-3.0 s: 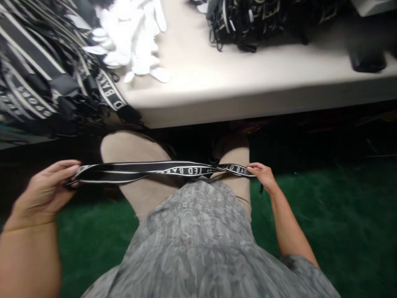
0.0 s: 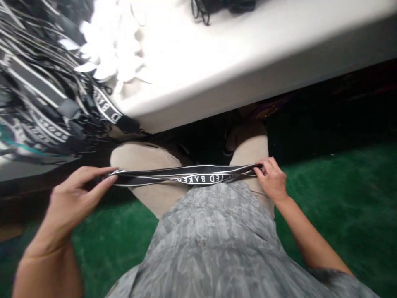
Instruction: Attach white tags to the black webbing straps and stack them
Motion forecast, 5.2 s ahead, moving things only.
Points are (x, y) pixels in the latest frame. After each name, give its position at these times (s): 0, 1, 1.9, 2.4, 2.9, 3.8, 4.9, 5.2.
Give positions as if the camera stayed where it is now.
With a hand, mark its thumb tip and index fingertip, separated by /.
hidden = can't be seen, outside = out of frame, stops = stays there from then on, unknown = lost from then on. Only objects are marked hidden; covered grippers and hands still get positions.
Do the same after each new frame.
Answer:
black webbing strap with white lettering: (189, 175) (180, 185) (162, 177) (165, 166) (167, 160) (196, 173) (229, 165) (224, 171)
left hand: (116, 181)/(114, 170) (128, 175)/(133, 178) (48, 202)/(92, 163) (92, 193)/(84, 158) unknown
right hand: (257, 167)/(255, 164) (196, 163)/(190, 163) (200, 145)/(202, 149) (207, 176)/(200, 171) (244, 164)/(237, 151) (176, 169)/(175, 166) (201, 178)/(194, 173) (194, 191)/(187, 182)

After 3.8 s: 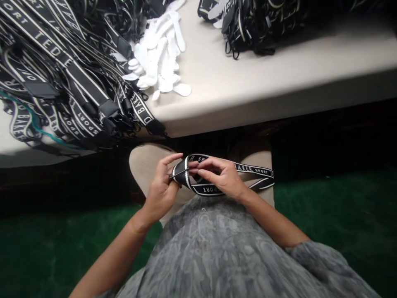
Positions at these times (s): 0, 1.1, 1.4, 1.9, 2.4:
black webbing strap with white lettering: (217, 176) (243, 173) (238, 178) (236, 179) (237, 183)
left hand: (184, 175)/(181, 156) (213, 181)/(215, 168) (209, 186)/(211, 187) (215, 181)/(216, 183) (215, 186)/(210, 170)
right hand: (200, 171)/(198, 168) (217, 183)/(209, 178) (209, 195)/(202, 186) (226, 171)/(223, 159) (217, 166)/(215, 171)

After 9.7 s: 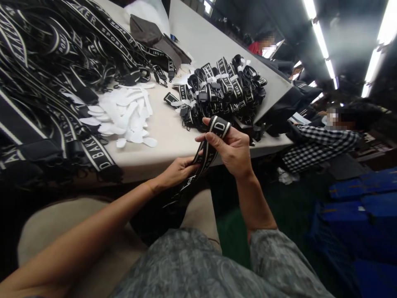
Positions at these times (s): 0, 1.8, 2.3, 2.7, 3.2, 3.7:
black webbing strap with white lettering: (202, 157) (212, 188) (191, 175) (190, 181) (190, 178) (201, 170)
left hand: (202, 165)/(206, 167) (220, 181)/(220, 188) (200, 160)/(202, 160) (202, 165)/(200, 159) (200, 167)/(201, 168) (197, 151)/(196, 149)
right hand: (208, 135)/(203, 122) (210, 185)/(209, 185) (196, 180)/(198, 186) (195, 174)/(187, 171) (190, 173)/(186, 168) (201, 163)/(197, 165)

